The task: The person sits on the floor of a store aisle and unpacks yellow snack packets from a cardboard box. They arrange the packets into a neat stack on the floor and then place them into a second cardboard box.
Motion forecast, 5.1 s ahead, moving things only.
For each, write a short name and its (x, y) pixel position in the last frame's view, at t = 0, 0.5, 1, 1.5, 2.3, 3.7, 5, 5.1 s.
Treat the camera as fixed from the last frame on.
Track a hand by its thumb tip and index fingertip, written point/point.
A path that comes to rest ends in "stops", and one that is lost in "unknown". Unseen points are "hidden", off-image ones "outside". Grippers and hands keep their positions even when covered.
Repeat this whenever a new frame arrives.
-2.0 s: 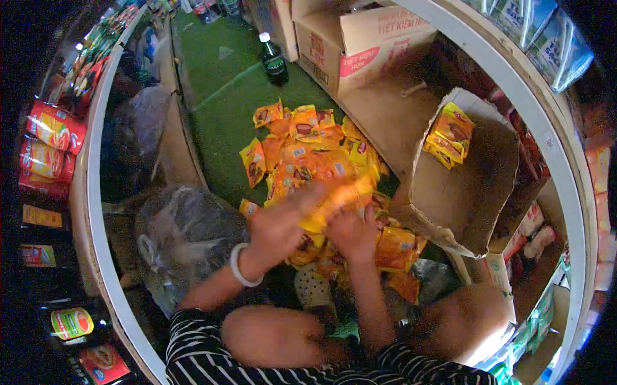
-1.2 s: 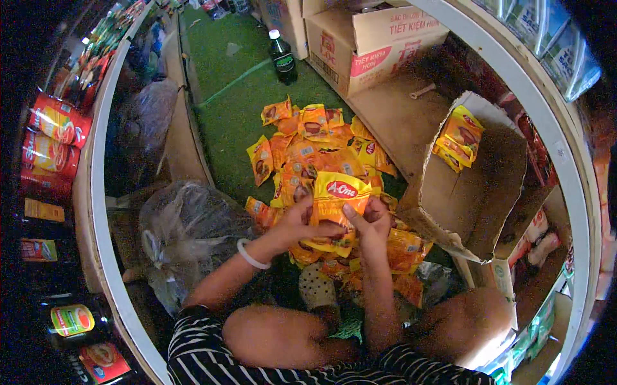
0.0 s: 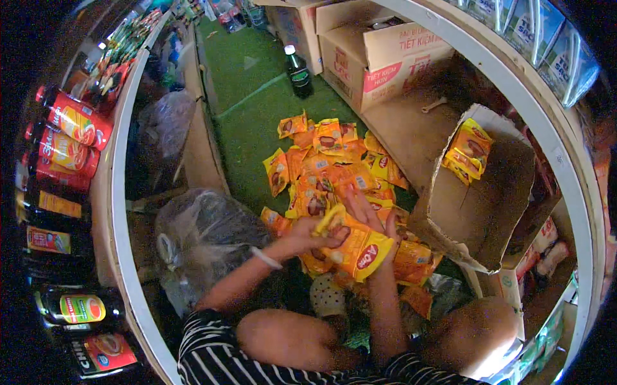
stack of yellow A-One packets: (355, 244) (335, 230) (349, 217) (329, 207) (369, 218) (475, 195) (491, 170) (485, 170)
left hand: (335, 235)/(336, 227) (322, 233)/(320, 228) (340, 227)/(335, 220) (294, 187)/(296, 195) (348, 209)/(351, 206) (439, 190)/(444, 157) (417, 238)/(445, 209) (414, 231)/(440, 200)
right hand: (399, 209)/(363, 189) (407, 209)/(374, 195) (369, 212)/(362, 212) (365, 211)/(354, 213) (376, 215)/(374, 210) (458, 182)/(485, 156) (486, 159)/(488, 155) (483, 158)/(485, 155)

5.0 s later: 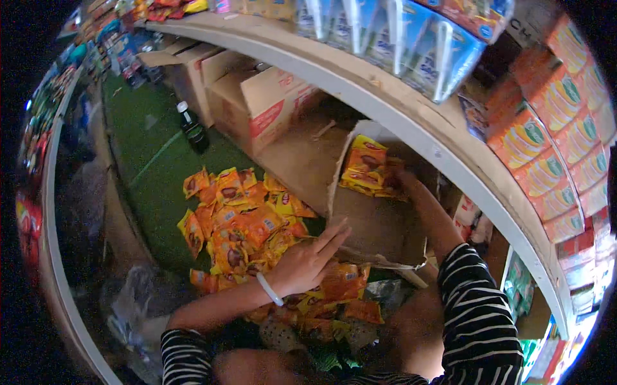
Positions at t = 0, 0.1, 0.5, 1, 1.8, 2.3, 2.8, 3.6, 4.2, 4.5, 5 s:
stack of yellow A-One packets: hidden hidden (268, 224) (261, 222) (290, 276) (296, 248) (290, 233) (284, 235) (283, 245) (287, 239) (290, 243)
left hand: (332, 263)/(348, 230) (326, 258)/(339, 225) (263, 243)/(246, 213) (253, 214)/(254, 218) (287, 234)/(291, 221) (226, 188)/(230, 188) (266, 225)/(271, 217) (267, 237)/(273, 216) (268, 220)/(275, 211) (276, 221)/(273, 206) (276, 225)/(280, 211)
right hand: (387, 167)/(389, 163) (384, 168)/(386, 164) (394, 140)/(389, 136) (287, 244)/(290, 228) (293, 285)/(285, 262) (297, 261)/(290, 244) (293, 259)/(295, 213) (298, 248)/(302, 210) (281, 271)/(285, 224) (285, 267)/(285, 221) (284, 243)/(288, 219)

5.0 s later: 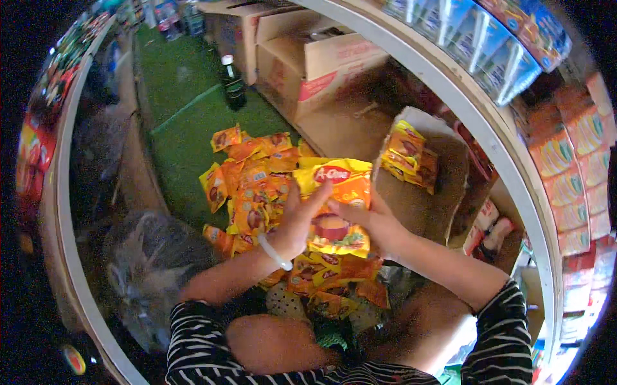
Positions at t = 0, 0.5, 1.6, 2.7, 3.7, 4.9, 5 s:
stack of yellow A-One packets: (336, 206) (449, 160) (431, 166) stops
stack of yellow A-One packets: hidden hidden hidden (313, 253) (325, 278) (319, 273) (318, 273)
left hand: (326, 185)/(328, 174) (307, 174)/(311, 161) (254, 196)/(240, 184) (302, 271)/(300, 225) (321, 268)/(316, 265) (308, 270)/(306, 264) (306, 259)/(304, 255)
right hand: (335, 203)/(336, 183) (448, 135)/(441, 137) (429, 147)/(432, 144) (346, 246)/(344, 233) (348, 258)/(346, 258) (338, 265)/(347, 267) (348, 263)/(345, 262)

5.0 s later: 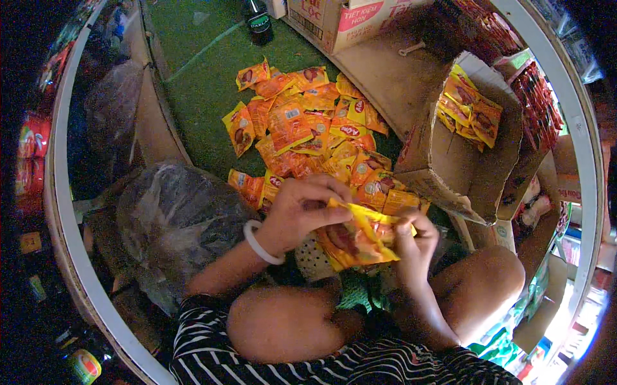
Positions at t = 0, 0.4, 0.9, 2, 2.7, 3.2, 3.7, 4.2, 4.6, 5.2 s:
stack of yellow A-One packets: (360, 235) (355, 220) (361, 227) (449, 146) (511, 143) (437, 141) (430, 140) (431, 137) (435, 133) (437, 139)
left hand: (348, 217)/(345, 211) (344, 184)/(348, 181) (352, 196)/(347, 190) (380, 147)/(377, 113) (460, 171)/(447, 142) (366, 157)/(366, 141) (398, 205)/(397, 174) (322, 174)/(321, 156) (356, 187)/(351, 148) (372, 193)/(377, 158)
right hand: (397, 226)/(391, 222) (370, 240)/(377, 201) (351, 243)/(378, 199) (497, 147)/(457, 122) (512, 122)/(490, 112) (434, 127)/(426, 130) (429, 128)/(427, 132) (418, 147)/(452, 131) (420, 144)/(452, 128) (432, 153)/(427, 138)

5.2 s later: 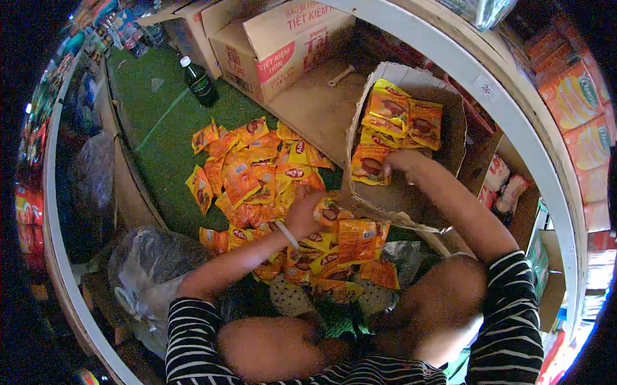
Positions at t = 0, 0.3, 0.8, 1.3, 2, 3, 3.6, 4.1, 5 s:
stack of yellow A-One packets: (372, 161) (344, 164) stops
stack of yellow A-One packets: (328, 212) (277, 193) (287, 190) (303, 185) (291, 171) (393, 97) (390, 98) (387, 96) (378, 99)
stack of yellow A-One packets: hidden hidden hidden hidden hidden hidden hidden (244, 184) (278, 183)
left hand: (327, 227)/(324, 193) (280, 200)/(272, 161) (252, 180)/(266, 150) (266, 171)/(273, 156) (272, 196)/(250, 168) (257, 176)/(263, 162) (243, 181)/(245, 177) (258, 207)/(253, 176) (260, 183)/(265, 165)
right hand: (377, 174)/(371, 161) (353, 132)/(365, 112) (283, 212)/(276, 155) (298, 184)/(293, 149) (287, 197)/(295, 154) (410, 101)/(400, 99) (399, 116)/(390, 96) (397, 118)/(390, 92) (281, 150)/(285, 134)

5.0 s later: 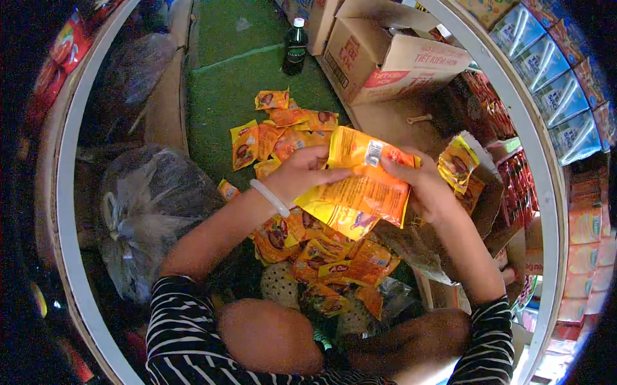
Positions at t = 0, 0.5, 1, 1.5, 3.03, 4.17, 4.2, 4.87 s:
stack of yellow A-One packets: (361, 183) (350, 182) (357, 199) (350, 212) (396, 190) (473, 183) stops
left hand: (345, 174)/(352, 160) (336, 176)/(344, 168) (339, 186)/(356, 178) (339, 188)/(345, 185) (379, 189)/(367, 167) (334, 166)/(345, 175) (336, 168)/(347, 177) (324, 170)/(331, 183)
right hand: (386, 159)/(385, 145) (377, 231)/(367, 194) (393, 188)/(399, 170) (401, 238)/(400, 210) (392, 200)/(399, 167) (481, 177)/(471, 173) (480, 177)/(470, 173) (477, 174)/(463, 175)

